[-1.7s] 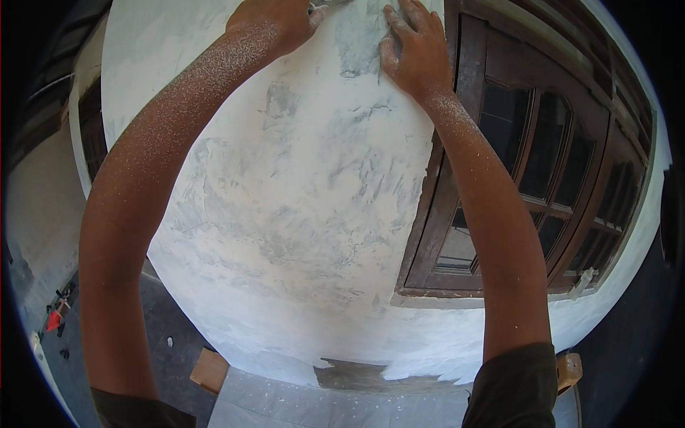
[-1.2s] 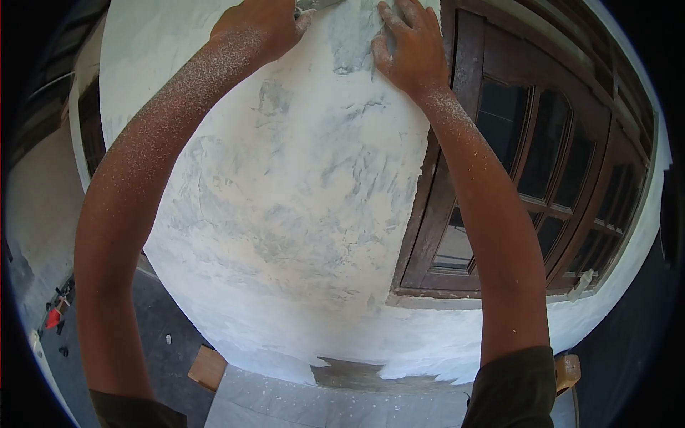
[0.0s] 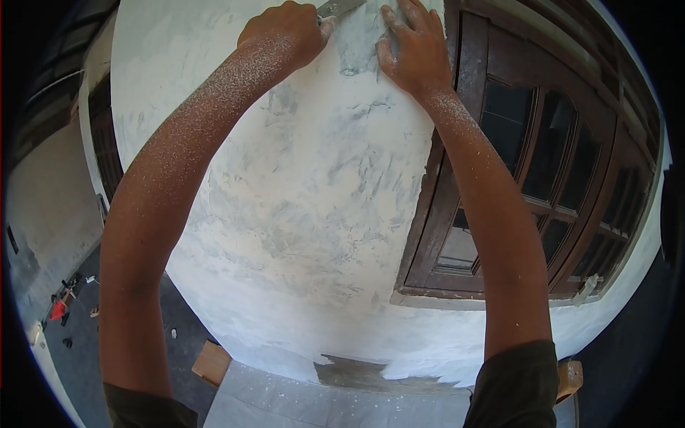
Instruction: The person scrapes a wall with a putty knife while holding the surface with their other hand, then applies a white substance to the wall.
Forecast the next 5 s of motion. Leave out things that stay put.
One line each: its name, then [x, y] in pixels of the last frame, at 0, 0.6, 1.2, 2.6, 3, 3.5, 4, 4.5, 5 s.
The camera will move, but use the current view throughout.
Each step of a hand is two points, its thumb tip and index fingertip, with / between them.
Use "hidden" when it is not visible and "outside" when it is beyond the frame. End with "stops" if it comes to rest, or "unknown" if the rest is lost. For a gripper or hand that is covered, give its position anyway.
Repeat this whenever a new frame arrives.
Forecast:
metal putty knife with black handle: [326, 11] [321, 23] [335, 3] [326, 24] [328, 18] [333, 13] [342, 23] [356, 37] [355, 35]
left hand: [318, 28]/[293, 36] [315, 38]/[289, 46] [316, 25]/[297, 37] [329, 36]/[302, 37] [321, 36]/[299, 41] [333, 34]/[312, 40] [349, 43]/[326, 51] [364, 54]/[344, 62] [364, 54]/[341, 63]
right hand: [387, 39]/[391, 7] [385, 41]/[390, 8] [383, 42]/[390, 9] [382, 44]/[389, 10] [383, 44]/[391, 10] [384, 44]/[390, 10] [387, 41]/[389, 10] [401, 36]/[390, 9] [401, 37]/[391, 9]

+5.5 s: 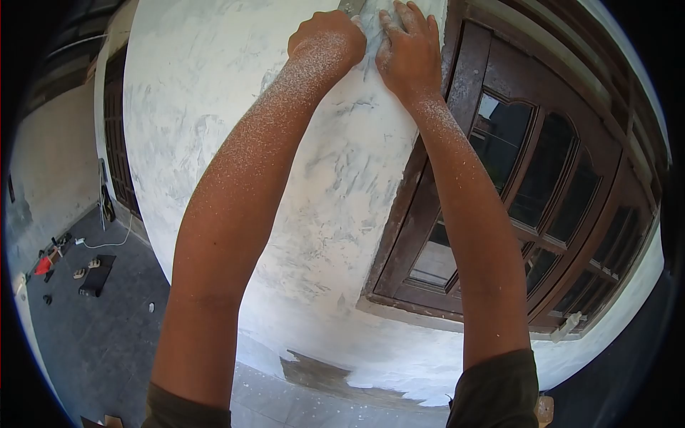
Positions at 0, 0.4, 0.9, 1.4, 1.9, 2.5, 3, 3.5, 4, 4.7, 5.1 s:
metal putty knife with black handle: [349, 9] [344, 9] [340, 22] [341, 19] [349, 5] [336, 46] [340, 24] [343, 12] [339, 37] [342, 21] [343, 19]
left hand: [355, 26]/[336, 34] [348, 28]/[329, 37] [340, 40]/[322, 45] [339, 38]/[322, 37] [349, 23]/[332, 31] [339, 60]/[315, 67] [341, 43]/[319, 50] [346, 42]/[331, 44] [343, 53]/[326, 59] [346, 41]/[329, 50] [345, 37]/[330, 46]

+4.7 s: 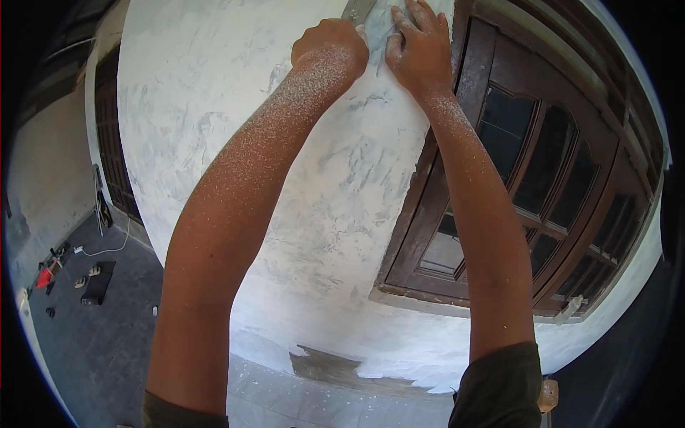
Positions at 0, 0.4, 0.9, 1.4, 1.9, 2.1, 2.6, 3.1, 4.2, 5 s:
metal putty knife with black handle: [353, 16] [353, 14] [348, 33] [356, 11] [361, 10] [358, 12] [350, 25] [346, 12] [345, 18] [351, 9]
left hand: [358, 36]/[339, 44] [356, 32]/[339, 40] [354, 44]/[328, 51] [353, 40]/[335, 45] [362, 34]/[338, 40] [363, 33]/[339, 41] [358, 36]/[327, 44] [350, 31]/[328, 41] [346, 32]/[327, 37] [353, 21]/[334, 30]

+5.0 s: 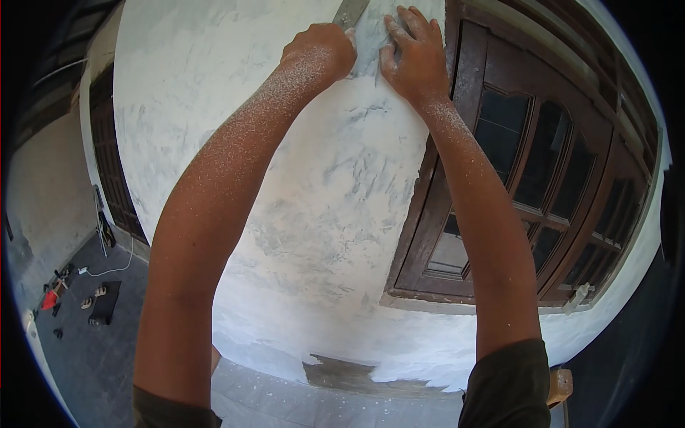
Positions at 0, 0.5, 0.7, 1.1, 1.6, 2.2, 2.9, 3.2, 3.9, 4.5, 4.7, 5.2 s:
metal putty knife with black handle: [345, 20] outside [345, 14] [348, 12] [353, 4] outside [351, 7] [347, 30] [345, 9] [351, 31] [356, 14] [355, 16]
left hand: [347, 33]/[329, 41] [356, 18]/[339, 26] [347, 34]/[330, 36] [350, 30]/[331, 33] [353, 29]/[337, 28] [349, 21]/[332, 28] [354, 25]/[334, 35] [349, 44]/[329, 52] [328, 32]/[317, 38] [350, 48]/[332, 53] [358, 35]/[340, 46] [364, 41]/[344, 50]

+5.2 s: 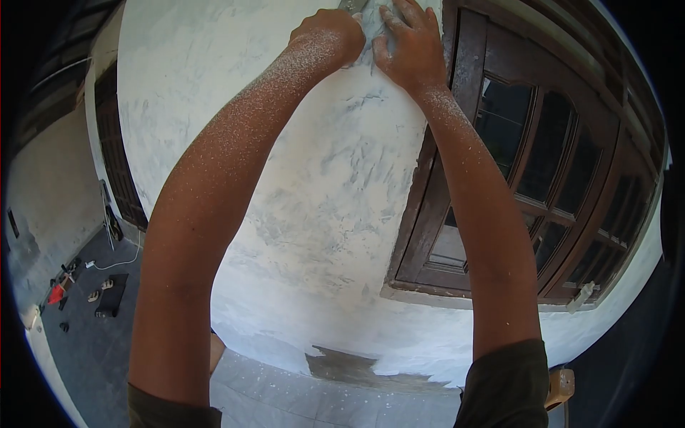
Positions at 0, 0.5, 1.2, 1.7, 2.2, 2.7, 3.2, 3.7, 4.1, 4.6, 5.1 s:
metal putty knife with black handle: [349, 6] [354, 35] [356, 19] [348, 17] [347, 42] [347, 11] [341, 35] [353, 7] [374, 29] [366, 46] [362, 15]
left hand: [359, 31]/[339, 40] [353, 39]/[343, 46] [315, 8]/[309, 5] [335, 24]/outside stops
right hand: [385, 35]/[390, 7] [380, 35]/[386, 9] [346, 53]/[367, 24] [344, 37]/[359, 27] [345, 61]/[357, 49] [350, 34]/[364, 26] [337, 53]/[353, 42] [357, 31]/[368, 20] [384, 53]/[384, 36] [367, 70]/[374, 57] [370, 39]/[379, 27]

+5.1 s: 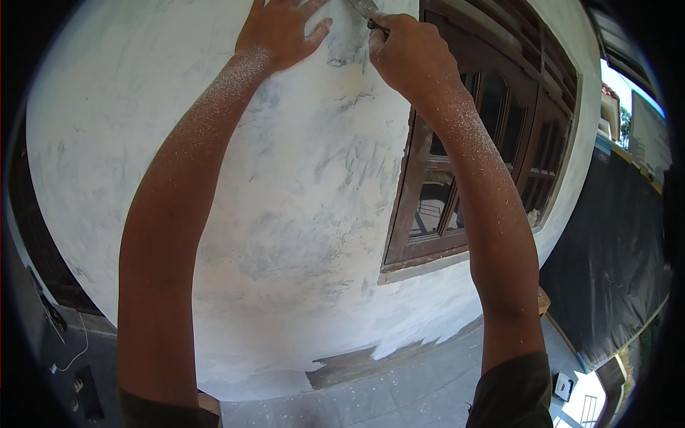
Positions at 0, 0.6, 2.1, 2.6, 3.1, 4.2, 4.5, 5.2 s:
metal putty knife with black handle: [370, 14] [377, 19] [375, 19] [371, 18] [368, 14] outside outside outside
right hand: [382, 39]/[381, 27] [385, 50]/[386, 39] [376, 39]/[375, 24] [372, 44]/[371, 28] [372, 36]/[372, 22] [365, 27]/[371, 17] [355, 23]/[363, 13] [354, 18]/[359, 9]

